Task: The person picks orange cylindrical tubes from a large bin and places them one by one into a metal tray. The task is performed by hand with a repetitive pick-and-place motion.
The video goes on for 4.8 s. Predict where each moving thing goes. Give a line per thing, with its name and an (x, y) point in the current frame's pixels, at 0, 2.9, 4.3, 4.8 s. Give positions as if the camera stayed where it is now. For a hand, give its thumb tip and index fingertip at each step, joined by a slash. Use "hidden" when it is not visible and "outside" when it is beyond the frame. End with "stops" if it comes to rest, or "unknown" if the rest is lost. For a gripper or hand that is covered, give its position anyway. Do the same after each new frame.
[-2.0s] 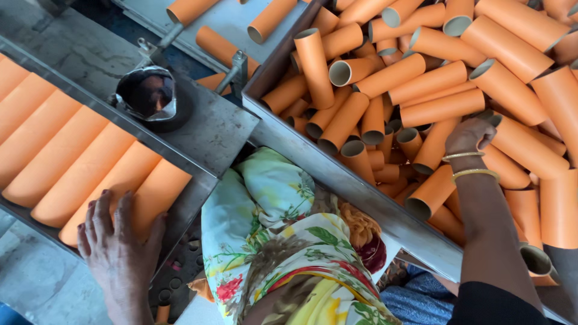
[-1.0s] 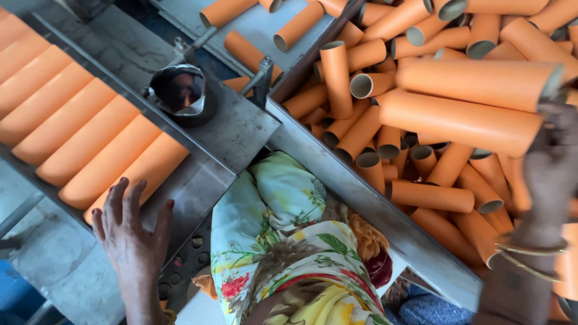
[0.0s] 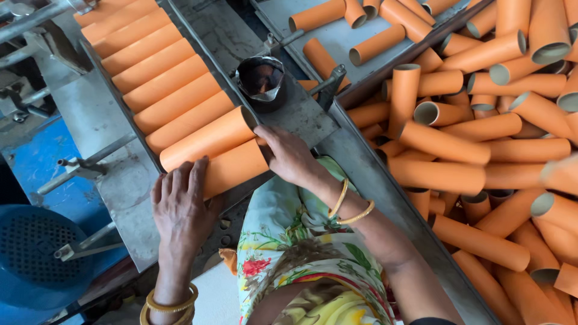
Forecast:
pair of orange cardboard tubes: (217, 153) (228, 149) (197, 109) (197, 109)
left hand: (220, 197)/(203, 158) (203, 150)/(177, 129) unknown
right hand: (271, 150)/(256, 129) outside outside outside

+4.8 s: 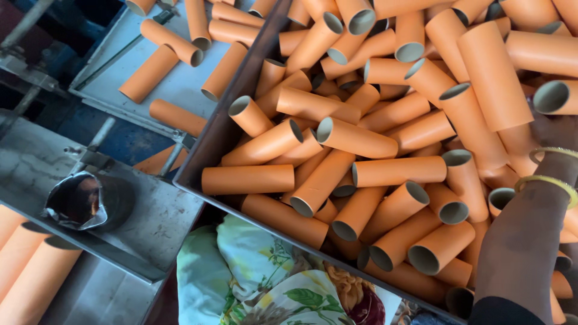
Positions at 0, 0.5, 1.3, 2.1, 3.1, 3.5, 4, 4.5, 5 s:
orange cardboard tube: hidden hidden (293, 123) outside outside outside outside outside hidden
orange cardboard tube: hidden hidden hidden hidden (244, 266) (127, 311) outside outside outside
orange cardboard tube: hidden hidden hidden hidden outside outside outside outside (5, 289)
orange cardboard tube: hidden hidden (225, 162) (225, 162) (225, 162) (225, 162) (225, 162) (225, 162) (253, 133)
right hand: (518, 97)/(536, 98) (483, 95)/(490, 91) (308, 127)/(319, 96) (220, 283)/(207, 229) (339, 305)/(373, 227) outside/(254, 296) (296, 291)/(321, 242) (209, 318)/(189, 267) (267, 104)/(260, 69)

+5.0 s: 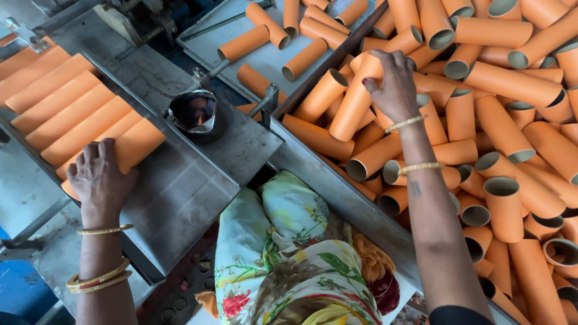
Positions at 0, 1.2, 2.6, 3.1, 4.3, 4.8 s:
orange cardboard tube: (119, 155) (84, 132) (84, 132) hidden hidden hidden
orange cardboard tube: (355, 97) (125, 159) (118, 163) (110, 155) stops
orange cardboard tube: hidden (355, 74) (375, 82) (340, 101) (132, 160) (93, 157)
orange cardboard tube: hidden hidden hidden hidden (349, 122) (274, 179)
left hand: (136, 172)/(111, 142) (140, 179)/(112, 146) (143, 174)/(115, 142) (198, 178)/(168, 140) (137, 181)/(120, 150) (289, 217)/(276, 158)
right hand: (366, 82)/(375, 51) (332, 102)/(342, 63) (373, 108)/(396, 83) (329, 132)/(343, 109) (355, 95)/(366, 83) (338, 184)/(349, 172)

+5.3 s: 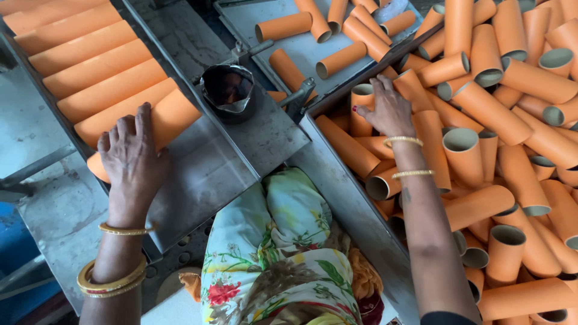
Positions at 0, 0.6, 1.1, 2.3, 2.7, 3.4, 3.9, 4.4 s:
orange cardboard tube: (125, 112) (132, 106) (143, 93) hidden hidden hidden hidden hidden
orange cardboard tube: (149, 134) (154, 128) (162, 106) (162, 106) hidden hidden hidden hidden
orange cardboard tube: (362, 108) (374, 120) (380, 174) (309, 202) (159, 133) (170, 113) stops
orange cardboard tube: hidden (393, 104) (367, 228) (191, 111) (191, 111) (191, 111) hidden hidden
orange cardboard tube: hidden hidden hidden (406, 178) (393, 180) (395, 207) (223, 145) (179, 127)
orange cardboard tube: hidden hidden hidden hidden hidden (436, 195) (433, 203) (463, 207)
left hand: (165, 151)/(147, 105) (162, 144)/(149, 109) (320, 237)/(345, 192) (280, 224)/(290, 171) (166, 156)/(147, 120) (303, 227)/(312, 175) (204, 172)/(193, 129) (163, 157)/(146, 127)
right hand: (356, 109)/(374, 79) (361, 133)/(386, 103) (359, 266)/(411, 213) (339, 230)/(340, 219) (387, 189)/(391, 160) (446, 231)/(440, 220) (421, 203)/(438, 175) (472, 210)/(476, 187)

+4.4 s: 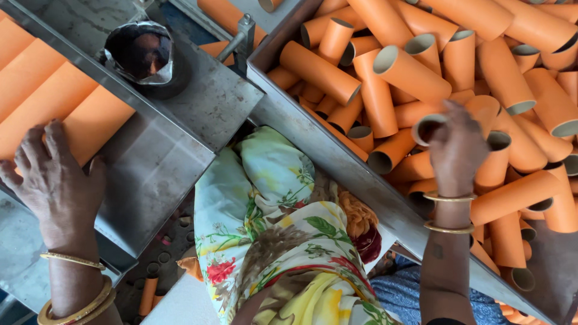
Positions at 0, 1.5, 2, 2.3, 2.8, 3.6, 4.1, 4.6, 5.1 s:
orange cardboard tube: (86, 131) outside outside hidden hidden hidden hidden hidden hidden
orange cardboard tube: (433, 129) (64, 139) outside outside outside outside hidden hidden hidden
orange cardboard tube: hidden (377, 93) (297, 204) (170, 165) outside outside outside outside hidden
orange cardboard tube: hidden hidden (390, 225) (289, 222) (311, 221) (75, 148) outside stops
orange cardboard tube: hidden hidden hidden hidden (326, 57) (319, 52) (267, 105) (105, 145) (72, 141)
left hand: (97, 166)/(54, 140) (98, 160)/(56, 125) (271, 214)/(249, 152) (184, 184)/(159, 131) (163, 170)/(120, 125) (111, 161)/(67, 117) (202, 175)/(174, 131) (133, 167)/(85, 119) (113, 158)/(66, 122)
right hand: (445, 128)/(445, 102) (362, 79)/(376, 54) (350, 203)/(383, 171) (296, 205)/(305, 185) (317, 194)/(325, 181) (333, 80)/(343, 39) (315, 135)/(332, 91) (336, 99)/(331, 48) (352, 84)/(337, 66)

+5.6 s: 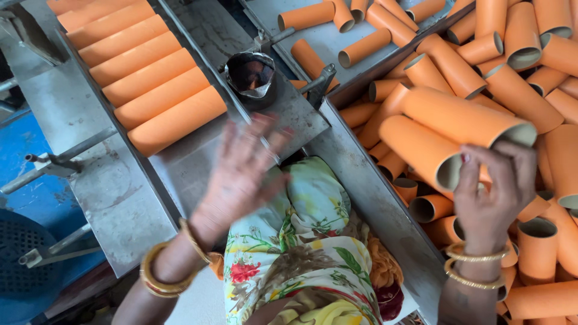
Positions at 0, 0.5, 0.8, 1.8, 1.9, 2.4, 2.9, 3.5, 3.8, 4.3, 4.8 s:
orange cardboard tube: (420, 152) (315, 203) (198, 123) (214, 98) (214, 98) (214, 98) (214, 98) hidden hidden hidden hidden
orange cardboard tube: (465, 119) (351, 174) (378, 180) (203, 127) (199, 124) (206, 111) (206, 111) (206, 111) (206, 111) (206, 111) hidden
orange cardboard tube: hidden hidden hidden (475, 197) (472, 196) (468, 195) (260, 147) (188, 128) (177, 120) (183, 113) (183, 113)
pair of orange cardboard tubes: hidden hidden hidden hidden hidden hidden hidden (479, 186) (486, 158) (233, 157) (209, 140)
left hand: (283, 181)/(282, 136) (297, 217)/(311, 177) (194, 148)/(180, 110) (209, 148)/(196, 103) (203, 146)/(190, 105) (265, 175)/(256, 123) (253, 174)/(246, 126) (200, 152)/(181, 123) (204, 149)/(185, 116) (225, 178)/(196, 120) (225, 171)/(207, 123)
right hand: (468, 158)/(463, 154) (378, 204)/(383, 200) (402, 205)/(410, 202) (458, 206)/(483, 180) (455, 209)/(481, 181) (455, 211)/(518, 190) (395, 149)/(415, 134) (485, 174)/(490, 162) (534, 164)/(534, 144) (273, 148)/(273, 136) (330, 136)/(330, 114)

